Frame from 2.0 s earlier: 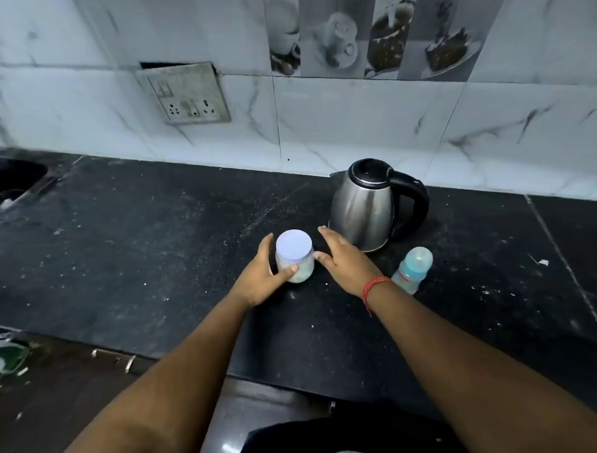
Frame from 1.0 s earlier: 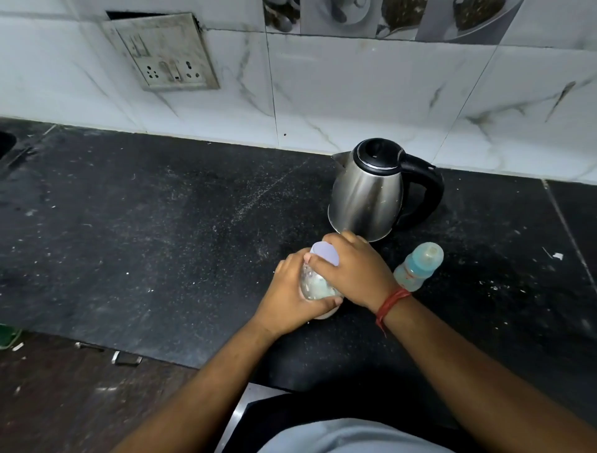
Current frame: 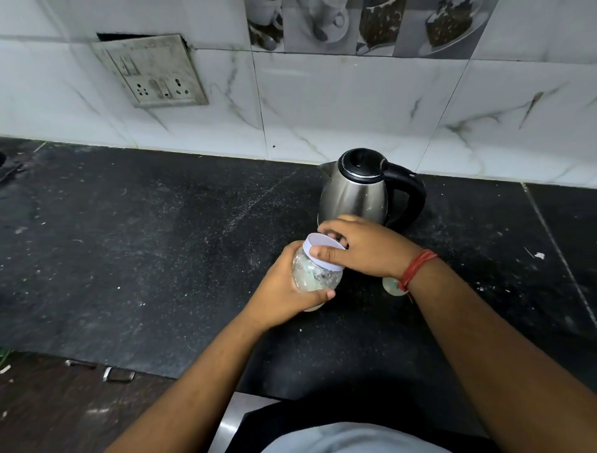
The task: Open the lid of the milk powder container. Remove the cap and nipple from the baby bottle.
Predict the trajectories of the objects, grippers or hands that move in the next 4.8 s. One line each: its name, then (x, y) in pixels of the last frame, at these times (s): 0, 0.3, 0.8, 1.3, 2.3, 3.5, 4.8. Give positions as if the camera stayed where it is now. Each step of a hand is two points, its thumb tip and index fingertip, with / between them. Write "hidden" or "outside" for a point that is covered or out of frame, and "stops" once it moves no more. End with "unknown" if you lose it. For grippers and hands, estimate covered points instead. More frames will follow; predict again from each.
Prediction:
clear jar of milk powder: (315, 277) (313, 285) (312, 281) (312, 282) (276, 261) stops
round lavender lid: (325, 251) (322, 253) (323, 254) (323, 255) (333, 265) (329, 280) (329, 280)
clear baby bottle: (396, 285) (396, 285) (396, 285) (396, 285) (396, 285) hidden (372, 281)
clear plastic bottle cap: (415, 258) (415, 258) (415, 258) (415, 258) (415, 258) (415, 258) (390, 252)
bottle nipple with blue ring: (408, 268) (408, 268) (408, 268) (408, 268) (408, 268) hidden (378, 264)
left hand: (333, 295)/(315, 245) (328, 299)/(311, 251) (327, 299)/(310, 246) (327, 302)/(312, 249) (295, 280)/(265, 242) (302, 254)/(280, 211) (377, 291)/(369, 258)
right hand: (310, 252)/(315, 236) (323, 273)/(307, 233) (319, 274)/(307, 225) (315, 275)/(307, 229) (324, 282)/(333, 237) (358, 251)/(361, 235) (375, 254)/(384, 251)

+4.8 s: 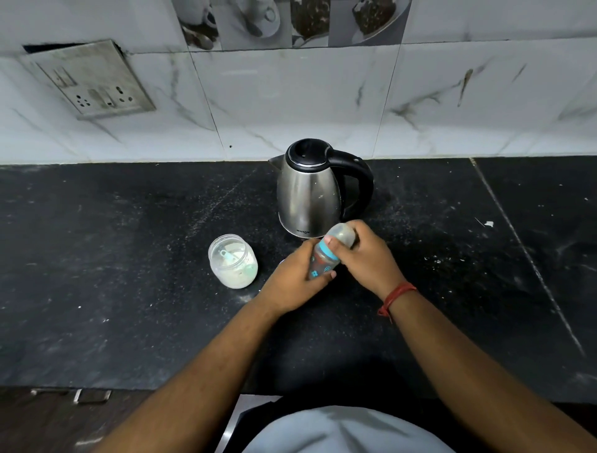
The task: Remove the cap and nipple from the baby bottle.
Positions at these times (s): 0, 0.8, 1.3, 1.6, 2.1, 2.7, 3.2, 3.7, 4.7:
clear baby bottle: (321, 264) (309, 277) (294, 293) (309, 278) (302, 278) (297, 270) (300, 270) (304, 263) (307, 256)
clear plastic bottle cap: (341, 235) (335, 242) (330, 249) (336, 243) (349, 222) (379, 264) (363, 273) stops
bottle nipple with blue ring: (331, 248) (326, 258) (320, 261) (327, 256) (317, 243) (303, 246) (306, 247) (314, 239) (317, 221)
left hand: (334, 275)/(325, 243) (329, 279)/(324, 258) (311, 275)/(325, 286) (329, 276)/(326, 255) (316, 270)/(319, 254) (317, 270)/(304, 242) (318, 271)/(307, 243) (324, 265)/(311, 239) (328, 255)/(319, 235)
right hand: (326, 239)/(336, 235) (316, 244)/(323, 247) (323, 260)/(313, 244) (321, 249)/(319, 233) (338, 223)/(334, 206) (375, 276)/(379, 249) (359, 286)/(363, 256) (318, 248)/(323, 238) (313, 237)/(313, 210)

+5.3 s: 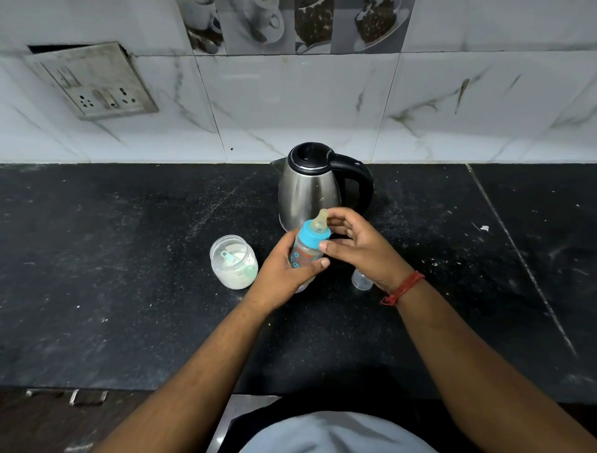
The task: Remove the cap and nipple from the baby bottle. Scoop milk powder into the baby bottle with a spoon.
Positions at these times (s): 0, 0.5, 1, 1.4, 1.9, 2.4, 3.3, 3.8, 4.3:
clear baby bottle: (305, 259) (306, 260) (306, 259) (311, 255) (321, 249) (339, 264) stops
bottle nipple with blue ring: (315, 231) (319, 235) (320, 234) (326, 225) (383, 223) (398, 270) (397, 276) stops
left hand: (326, 261)/(313, 231) (327, 267)/(318, 237) (330, 264)/(318, 236) (330, 263)/(321, 236) (338, 265)/(327, 238) (350, 280)/(344, 257) (339, 272)/(318, 239) (282, 241)/(265, 212) (237, 282)/(214, 248)
right hand: (319, 248)/(321, 218) (313, 251)/(316, 221) (314, 250)/(316, 218) (322, 239)/(320, 217) (375, 234)/(386, 213) (392, 280)/(400, 261) (402, 268)/(416, 237) (321, 244)/(325, 216) (260, 263)/(255, 241)

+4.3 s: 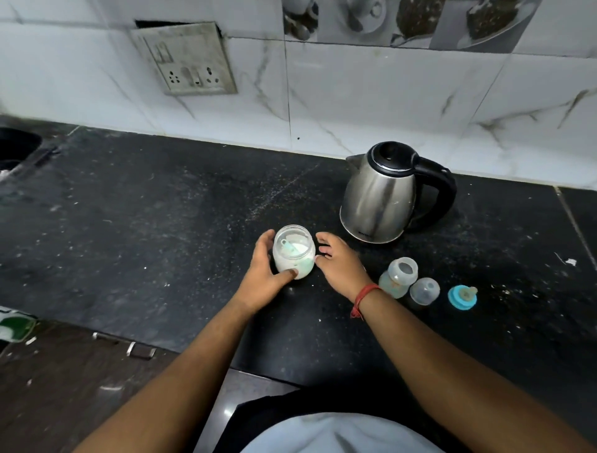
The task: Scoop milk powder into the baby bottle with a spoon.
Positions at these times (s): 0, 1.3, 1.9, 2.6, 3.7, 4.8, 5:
clear jar of milk powder: (294, 252) (335, 242) (338, 247) (336, 248) (338, 249) (293, 249) (288, 252)
small pale green measuring scoop: (291, 247) hidden hidden hidden (344, 264) (313, 237) (310, 235)
left hand: (298, 274)/(277, 235) (350, 265)/(339, 220) (351, 268)/(345, 226) (354, 272)/(336, 224) (352, 276)/(335, 228) (309, 267)/(285, 231) (303, 270)/(281, 234)
right hand: (319, 259)/(316, 236) (352, 250)/(347, 236) (356, 269)/(342, 262) (352, 257)/(344, 247) (348, 258)/(348, 254) (330, 238)/(331, 240) (326, 238)/(326, 239)

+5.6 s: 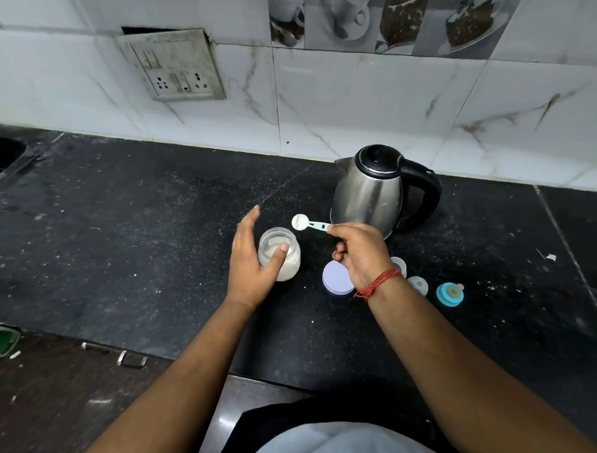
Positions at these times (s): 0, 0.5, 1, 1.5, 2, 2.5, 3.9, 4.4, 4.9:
clear baby bottle: (396, 270) (396, 270) (395, 276) (382, 259) (366, 255) (362, 251) (388, 275) (381, 276) (381, 276)
small pale green measuring scoop: (310, 224) (380, 216) (422, 245) (407, 241) (384, 245) (378, 245) (411, 246) (353, 229) (283, 243)
left hand: (284, 240)/(258, 210) (356, 249)/(339, 213) (399, 287)/(388, 253) (388, 271)/(381, 245) (377, 266)/(366, 239) (374, 262)/(363, 237) (391, 285)/(377, 246) (315, 226)/(310, 208) (249, 233)/(245, 221)
right hand: (328, 231)/(329, 231) (400, 226)/(401, 226) (445, 255)/(445, 256) (433, 248)/(431, 250) (404, 248)/(405, 252) (393, 253)/(398, 256) (433, 257)/(435, 256) (373, 238)/(375, 240) (289, 237)/(292, 239)

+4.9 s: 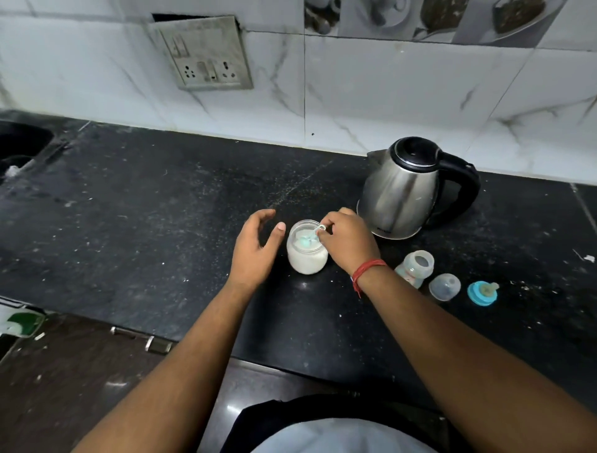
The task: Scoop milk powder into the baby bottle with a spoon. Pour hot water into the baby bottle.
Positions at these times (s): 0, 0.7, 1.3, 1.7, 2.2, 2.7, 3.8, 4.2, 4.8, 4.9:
clear baby bottle: (414, 270) (414, 270) (414, 270) (418, 271) (416, 265) (405, 233) (361, 195) (357, 204) (363, 204) (364, 203)
steel electric kettle with black handle: (402, 190) (402, 190) (402, 190) (402, 190) (402, 190) (405, 193) (481, 199) (472, 215) (473, 206) (474, 201)
left hand: (282, 224)/(276, 213) (309, 219)/(298, 195) (407, 254)/(393, 226) (435, 285)/(411, 237) (426, 277)/(422, 253) (416, 242)/(410, 218) (377, 206)/(365, 175) (374, 218)/(369, 185) stops
right hand: (320, 230)/(322, 232) (323, 224)/(322, 218) (436, 209)/(434, 205) (469, 214)/(483, 204) (451, 198)/(448, 186) (456, 209)/(454, 202) (572, 183)/(587, 167) (539, 184)/(552, 177) (524, 161)/(533, 155) (522, 157)/(529, 149)

